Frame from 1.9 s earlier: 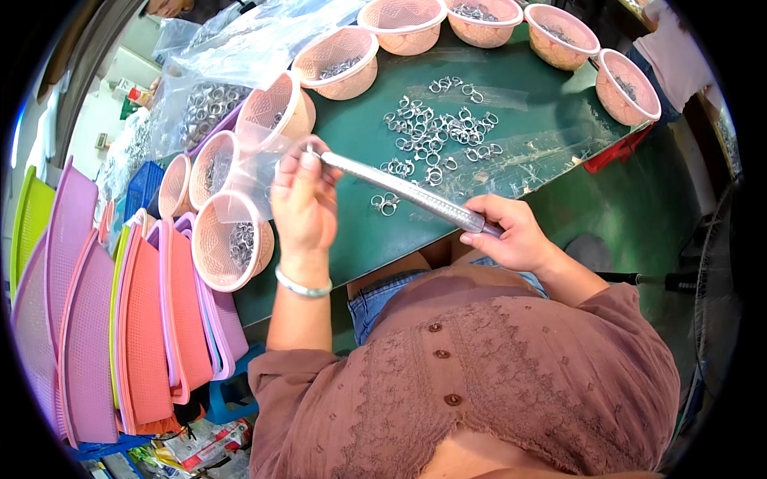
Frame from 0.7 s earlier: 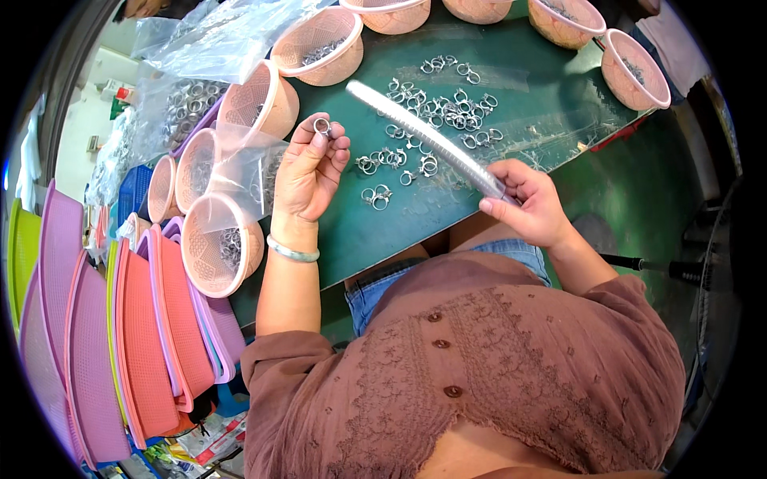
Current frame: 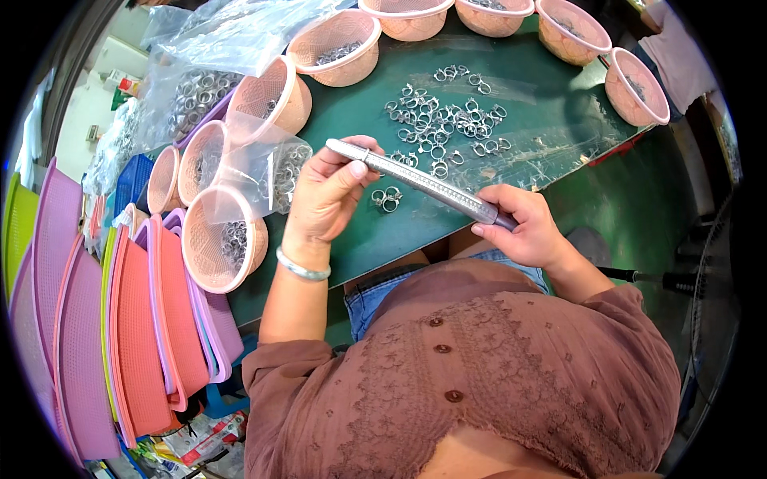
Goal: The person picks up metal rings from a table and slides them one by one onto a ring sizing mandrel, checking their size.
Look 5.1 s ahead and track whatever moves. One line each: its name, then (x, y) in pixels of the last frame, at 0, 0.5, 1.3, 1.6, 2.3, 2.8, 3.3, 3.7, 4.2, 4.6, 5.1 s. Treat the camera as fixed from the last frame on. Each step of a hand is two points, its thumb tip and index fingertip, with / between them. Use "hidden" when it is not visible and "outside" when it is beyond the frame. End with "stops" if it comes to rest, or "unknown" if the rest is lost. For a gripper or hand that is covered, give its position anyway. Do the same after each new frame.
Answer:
metal ring sizing mandrel: (423, 181) (416, 186) (433, 151) (444, 150) (430, 178) (422, 178) (423, 183) (442, 161) (460, 142) (442, 164) (420, 191)
silver metal ring: (366, 156) (355, 167) hidden hidden hidden hidden hidden hidden hidden hidden hidden
silver metal ring: hidden hidden (373, 168) (380, 166) (340, 134) (386, 161) (389, 168) (301, 67) hidden hidden hidden
silver metal ring: hidden hidden hidden hidden (368, 170) (368, 170) (368, 170) (368, 170) (368, 170) (341, 136) (359, 175)
left hand: (355, 165)/(363, 139) (351, 179)/(357, 152) (322, 159)/(321, 138) (377, 177)/(379, 160) (323, 137)/(323, 129) (383, 172)/(382, 143) (387, 180)/(388, 152) (308, 77)/(312, 64) (359, 170)/(369, 147) (338, 146)/(342, 133) (348, 179)/(359, 153)
right hand: (481, 229)/(481, 202) (473, 231)/(474, 203) (483, 215)/(488, 189) (489, 214)/(495, 188) (483, 227)/(485, 201) (479, 227)/(481, 200) (481, 229)/(483, 204) (491, 220)/(495, 194) (498, 211)/(504, 187) (490, 224)/(493, 201) (479, 242)/(480, 216)

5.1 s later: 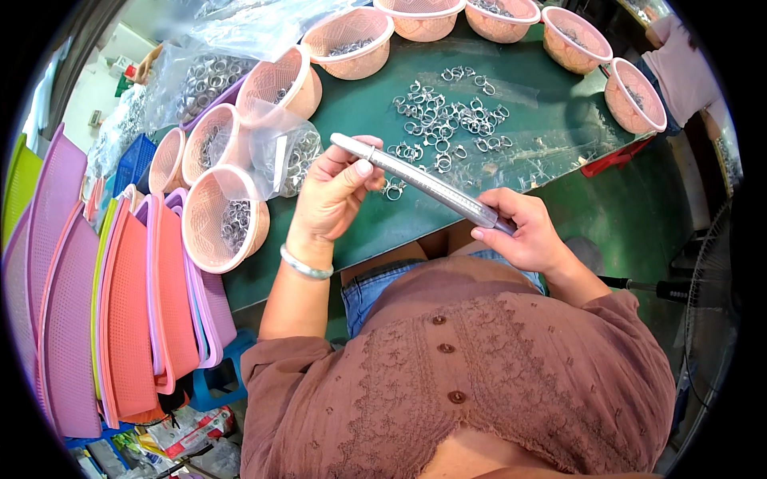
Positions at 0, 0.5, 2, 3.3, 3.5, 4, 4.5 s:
metal ring sizing mandrel: (424, 181) (420, 189) (431, 162) (429, 191) (428, 193) (414, 191) (417, 193)
silver metal ring: (372, 153) (362, 172) (161, 140) hidden hidden hidden hidden
silver metal ring: hidden hidden (380, 188) (338, 149) (347, 163) (359, 172) (362, 174)
left hand: (357, 163)/(368, 139) (360, 181)/(368, 157) (168, 137)/(158, 125) (337, 156)/(332, 154) (349, 167)/(339, 152) (350, 182)/(357, 160) (354, 182)/(360, 167)
right hand: (480, 233)/(481, 207) (476, 238)/(477, 210) (491, 228)/(496, 199) (484, 236)/(485, 214) (482, 236)/(483, 213) (475, 235)/(477, 211) (476, 238)/(476, 214)

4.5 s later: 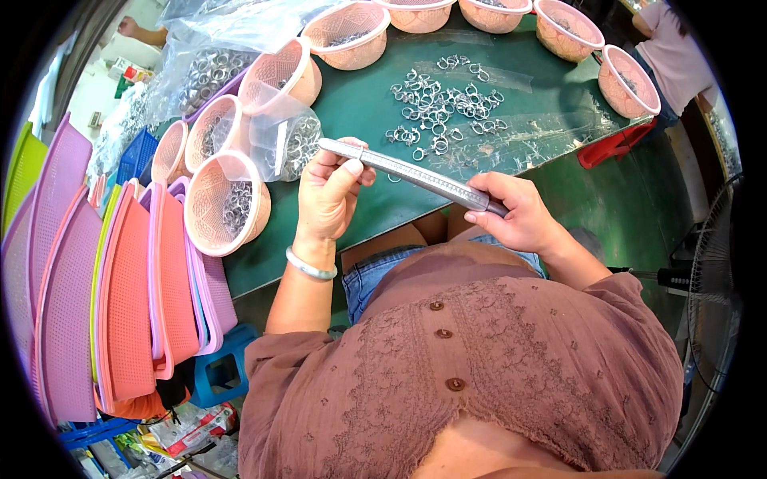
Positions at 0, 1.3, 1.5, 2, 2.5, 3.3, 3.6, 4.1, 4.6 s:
metal ring sizing mandrel: (415, 174) (441, 140) (428, 160) (415, 177) (405, 181) (441, 152) (471, 127) (456, 135) (444, 148)
silver metal ring: hidden (369, 157) (341, 146) (351, 153) (368, 168) (311, 73) (334, 43) hidden hidden
silver metal ring: hidden hidden hidden hidden hidden hidden (394, 133) (385, 134) (359, 106)
left hand: (353, 162)/(359, 148) (369, 154)/(374, 139) (326, 138)/(349, 136) (347, 154)/(360, 143) (363, 177)/(369, 152) (311, 79)/(316, 68) (354, 42)/(337, 26) (381, 146)/(378, 131) (360, 120)/(359, 111)
right hand: (473, 217)/(473, 192) (486, 198)/(491, 173) (481, 212)/(483, 187) (473, 219)/(472, 195) (464, 220)/(463, 196) (489, 208)/(492, 184) (505, 196)/(510, 173) (495, 197)/(498, 172) (488, 204)/(490, 184)

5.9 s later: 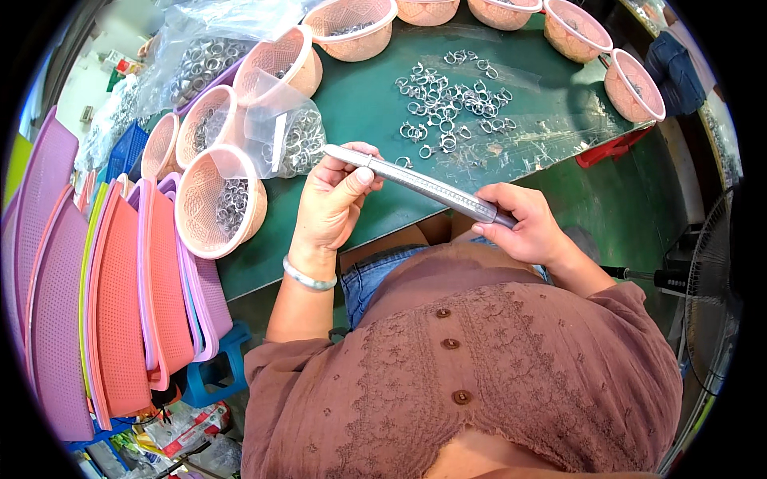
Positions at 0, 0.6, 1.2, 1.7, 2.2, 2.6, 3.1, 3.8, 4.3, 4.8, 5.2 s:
metal ring sizing mandrel: (422, 183) (425, 184) (423, 185) (418, 190) (418, 191) (420, 192) (420, 191) (468, 131) (460, 143) (434, 176) (422, 179)
silver metal ring: (369, 162) (378, 162) (377, 164) (361, 174) (365, 182) (368, 184) (337, 179) (178, 105) hidden hidden hidden
silver metal ring: (404, 163) (404, 163) (404, 163) (404, 163) (404, 163) (404, 163) (404, 163) (404, 163) (397, 150) (350, 136) (381, 161)
left hand: (364, 174)/(368, 151) (372, 175)/(374, 152) (372, 175)/(372, 152) (359, 181)/(357, 162) (363, 188)/(364, 166) (367, 187)/(368, 168) (336, 179)/(339, 163) (195, 107)/(176, 89) (401, 155)/(389, 151) (348, 151)/(341, 130) (379, 177)/(379, 145)
right hand: (480, 229)/(480, 203) (482, 228)/(482, 203) (481, 227)/(480, 203) (479, 230)/(478, 206) (481, 230)/(480, 204) (481, 231)/(481, 204) (482, 231)/(480, 204) (507, 199)/(512, 173) (503, 205)/(508, 182) (489, 226)/(489, 203) (480, 223)/(481, 200)

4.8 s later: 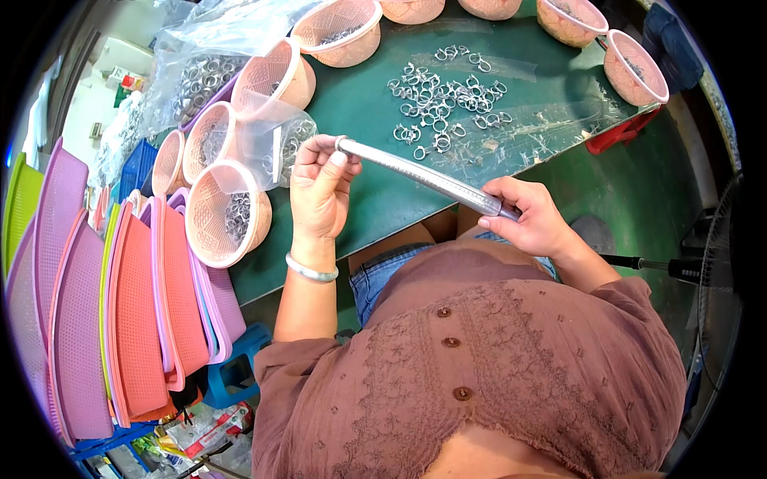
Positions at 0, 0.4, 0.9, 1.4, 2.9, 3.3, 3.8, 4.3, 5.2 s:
metal ring sizing mandrel: (429, 176) (417, 180) (417, 184) (422, 168) (438, 150) (435, 153) (441, 131) (485, 105) (467, 123)
silver metal ring: (342, 144) (373, 166) (379, 172) (359, 142) hidden hidden hidden hidden hidden
silver metal ring: hidden hidden hidden hidden (404, 127) (400, 133) (413, 102) (321, 43) hidden
left hand: (340, 158)/(333, 138) (372, 182)/(370, 150) (376, 183)/(377, 158) (348, 146)/(353, 129) (398, 133)/(402, 122) (399, 145)/(401, 120) (405, 105)/(412, 93) (336, 37)/(314, 25) (399, 143)/(401, 128)
right hand: (487, 223)/(486, 200) (477, 221)/(477, 198) (479, 221)/(477, 197) (483, 215)/(483, 189) (492, 202)/(492, 181) (489, 204)/(490, 180) (495, 201)/(495, 176) (519, 180)/(524, 158) (508, 187)/(512, 164)

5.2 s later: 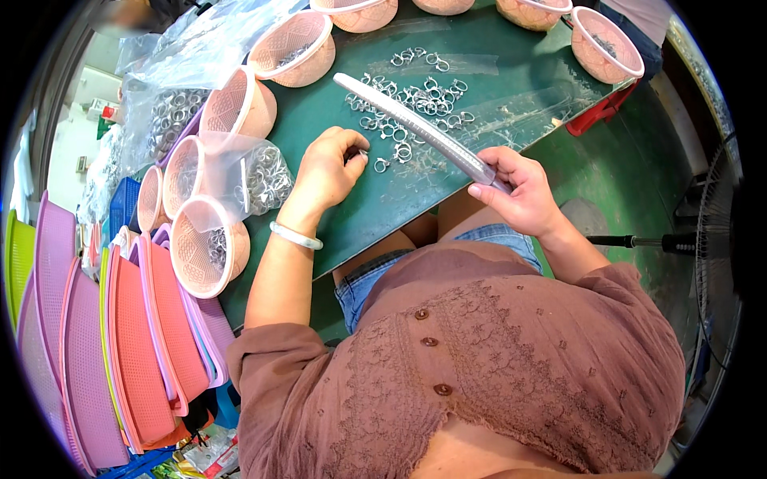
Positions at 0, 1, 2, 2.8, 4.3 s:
metal ring sizing mandrel: (425, 129) (420, 141) (427, 136) (411, 160) (406, 154)
silver metal ring: (362, 152) (315, 125) (174, 178) hidden hidden
silver metal ring: hidden (354, 164) (354, 164) (304, 139) (133, 188)
left hand: (363, 157)/(363, 142) (304, 142)/(304, 126) (194, 188)/(182, 168) (293, 147)/(307, 129) (140, 173)/(125, 168)
right hand: (475, 190)/(476, 166) (472, 197)/(472, 173) (476, 194)/(477, 173) (470, 213)/(467, 193) (467, 206)/(465, 180)

